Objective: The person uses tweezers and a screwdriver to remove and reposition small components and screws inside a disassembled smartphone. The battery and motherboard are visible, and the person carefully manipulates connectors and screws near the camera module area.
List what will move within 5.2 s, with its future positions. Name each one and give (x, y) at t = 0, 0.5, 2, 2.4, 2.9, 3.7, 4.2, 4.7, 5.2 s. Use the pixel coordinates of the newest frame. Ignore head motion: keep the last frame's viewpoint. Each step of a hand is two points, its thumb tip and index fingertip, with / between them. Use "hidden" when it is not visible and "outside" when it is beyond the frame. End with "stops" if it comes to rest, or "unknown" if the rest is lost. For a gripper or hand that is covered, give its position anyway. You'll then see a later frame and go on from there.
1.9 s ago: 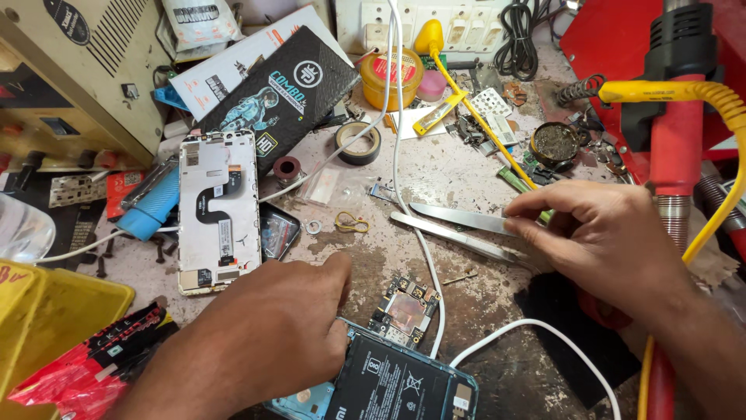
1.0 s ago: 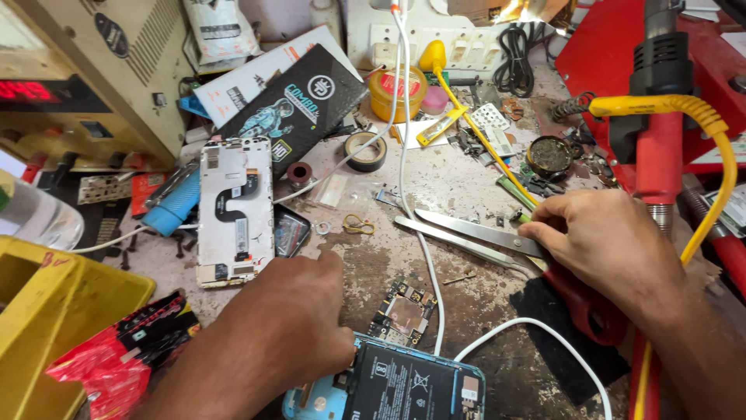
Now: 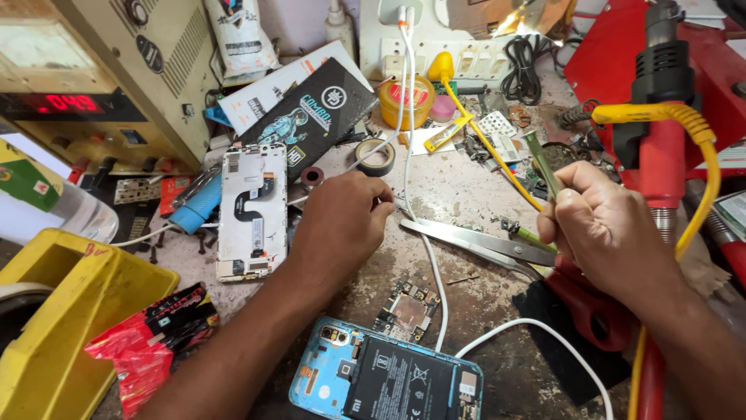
green precision screwdriver: (550, 181) (569, 163) (458, 236) (458, 233) (455, 254) (459, 250) (428, 257) (409, 276) (408, 278)
left hand: (395, 206)/(389, 201) (384, 211)/(389, 213) (388, 298)/(402, 302) (393, 303)/(406, 301) (392, 305)/(398, 303) (371, 295)/(370, 288) (372, 312)/(365, 301) (355, 345)/(385, 314) (352, 342)/(384, 314)
right hand: (562, 191)/(550, 199) (582, 165)/(561, 206) (450, 255)/(517, 169) (451, 251)/(521, 163) (435, 283)/(508, 204) (423, 264)/(497, 213) (418, 287)/(456, 214) (410, 314)/(420, 225) (411, 314)/(418, 232)

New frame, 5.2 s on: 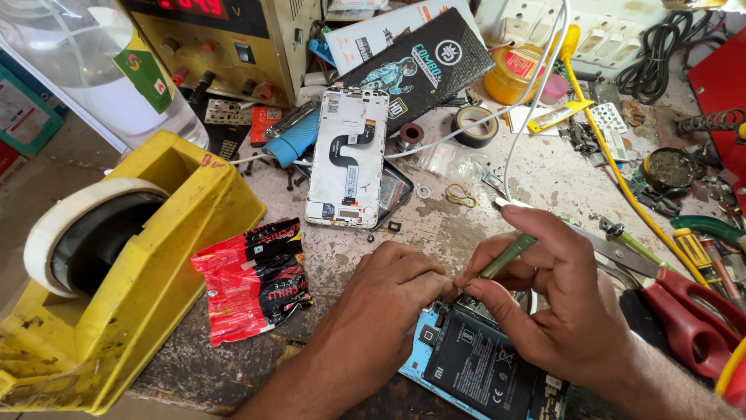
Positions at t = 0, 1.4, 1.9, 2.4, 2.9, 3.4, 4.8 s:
green precision screwdriver: (500, 260) (501, 268) (501, 275) (501, 286) (499, 271) hidden (496, 284)
left hand: (411, 310)/(450, 290) (415, 309)/(452, 289) (416, 313)/(451, 290) (417, 302)/(448, 264) (417, 298)/(446, 251) (427, 293)/(447, 253) (436, 296)/(450, 248)
right hand: (479, 296)/(513, 215) (475, 295)/(520, 227) (472, 299)/(522, 235) (469, 310)/(486, 245) (481, 293)/(481, 218) (494, 297)/(479, 280) (477, 295)/(461, 262)

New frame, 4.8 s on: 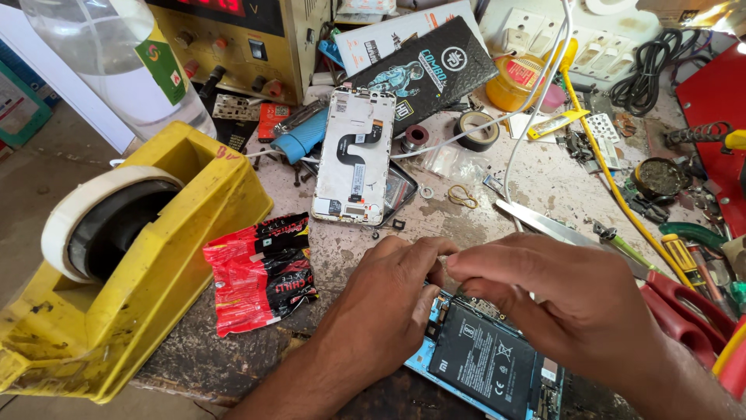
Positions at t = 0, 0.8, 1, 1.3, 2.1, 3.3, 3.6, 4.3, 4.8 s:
blue opened smartphone with black battery: (472, 354) (473, 355) (472, 355) (471, 356) (476, 375) (474, 372) (470, 357) (555, 265) (538, 295)
green precision screwdriver: (495, 283) (498, 271) (495, 273) (495, 269) hidden hidden (570, 239) (704, 215) (665, 258)
left hand: (435, 295)/(450, 249) (435, 294)/(448, 246) (433, 294)/(447, 246) (432, 295)/(446, 245) (397, 352)/(404, 287) (409, 365)/(401, 288) (419, 402)/(407, 288) (499, 293)/(530, 196) (485, 317)/(499, 226)
right hand: (476, 294)/(462, 261) (480, 289)/(470, 221) (480, 296)/(469, 233) (481, 297)/(465, 244) (513, 360)/(468, 319) (516, 350)/(475, 313) (554, 254)/(557, 249) (602, 250)/(650, 251) (583, 278)/(621, 281)

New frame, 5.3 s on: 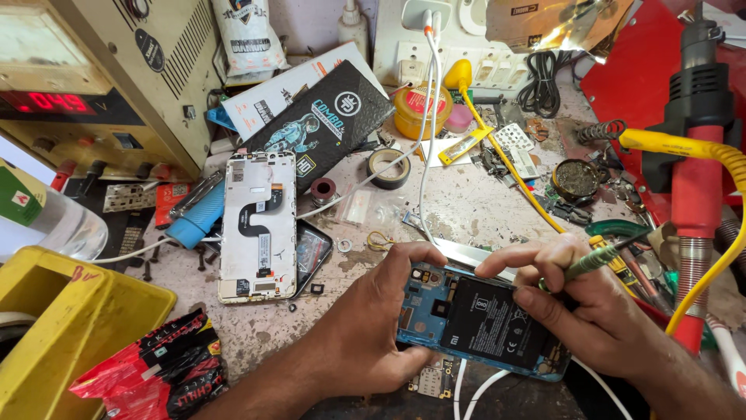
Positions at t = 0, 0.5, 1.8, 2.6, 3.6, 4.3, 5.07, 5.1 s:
blue opened smartphone with black battery: (483, 320) (483, 325) (483, 328) (483, 326) (470, 341) (468, 347) (467, 354) (467, 354)
green precision screwdriver: (587, 262) (573, 269) (564, 275) (566, 269) (561, 282) (553, 285) (557, 249) (559, 248)
left hand: (433, 355)/(435, 258) (434, 358)/(441, 259) (434, 363)/(436, 259) (433, 364)/(438, 262) (427, 286)/(425, 270) (422, 286)/(418, 277) (417, 294)/(437, 281) (416, 295)/(438, 285)
right hand: (525, 292)/(558, 289) (518, 291)/(540, 290) (513, 296)/(535, 293) (516, 294)/(543, 291) (502, 313)/(525, 302) (500, 316)/(522, 306) (530, 276)/(521, 285) (535, 272)/(523, 283)

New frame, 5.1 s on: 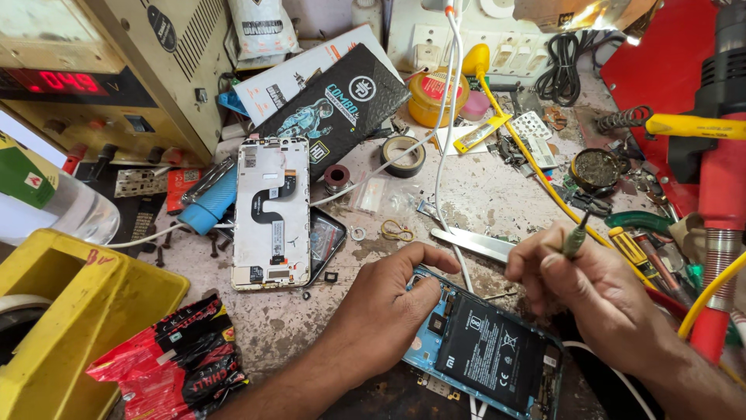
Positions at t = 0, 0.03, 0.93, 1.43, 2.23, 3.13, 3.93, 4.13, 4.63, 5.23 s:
blue opened smartphone with black battery: (480, 345) (480, 346) (485, 362) (483, 365) (483, 364) (484, 364) (485, 366) (485, 367) (486, 364) (479, 367)
green precision screwdriver: (575, 240) (577, 240) (595, 250) (558, 264) (531, 290) (560, 279) (565, 261) (551, 210) (539, 225) (539, 225)
red-handled scissors: (495, 245) (495, 245) (495, 245) (495, 245) (495, 245) (495, 245) (495, 245) (495, 245) (495, 245) (533, 248)
left hand: (430, 285)/(450, 272) (429, 286)/(450, 275) (443, 303)/(452, 299) (439, 305)/(455, 301) (440, 307)/(453, 306) (444, 306)/(455, 303) (442, 310)/(454, 308) (440, 310)/(452, 306) (442, 308)/(449, 269) (435, 314)/(444, 265)
right hand: (546, 268)/(536, 277) (551, 264)/(538, 275) (606, 260)/(614, 250) (528, 309)/(612, 219) (510, 325)/(545, 267) (556, 305)/(614, 232) (560, 281)/(628, 202) (546, 231)/(568, 192) (545, 276)/(541, 251) (529, 286)/(534, 271)

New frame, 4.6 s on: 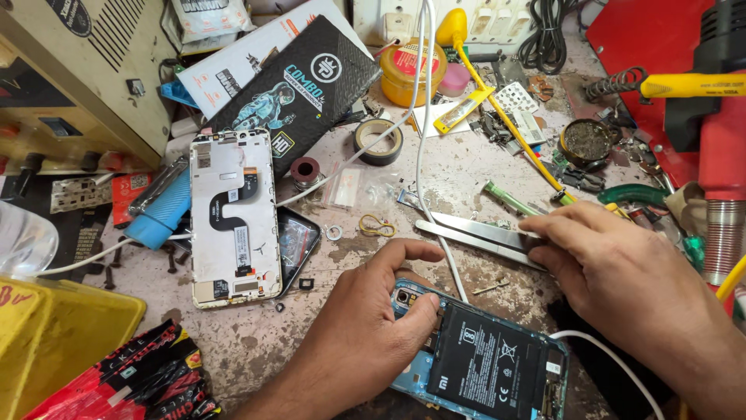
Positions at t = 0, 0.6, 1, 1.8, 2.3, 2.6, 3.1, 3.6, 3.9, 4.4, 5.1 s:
steel tweezers: (488, 246) (488, 257) (505, 246) (579, 260) (567, 284) (567, 281) (568, 283) (559, 317) (562, 324) (567, 323) (565, 303)
red-handled scissors: (525, 241) (525, 231) (552, 243) stops
left hand: (431, 301)/(436, 258) (424, 308)/(431, 253) (413, 309)/(427, 254) (432, 312)/(424, 250) (432, 313)/(420, 249) (427, 317)/(421, 250) (429, 316)/(420, 250) (430, 319)/(420, 250) (431, 318)/(423, 251) (428, 320)/(423, 256) (430, 316)/(419, 250)
right hand: (537, 256)/(531, 230) (521, 268)/(525, 252) (523, 277)/(531, 266) (533, 302)/(574, 241) (511, 312)/(516, 292) (499, 315)/(518, 289) (515, 312)/(560, 279) (512, 325)/(565, 292) (506, 324)/(559, 301) (499, 331)/(547, 303) (503, 322)/(549, 297)

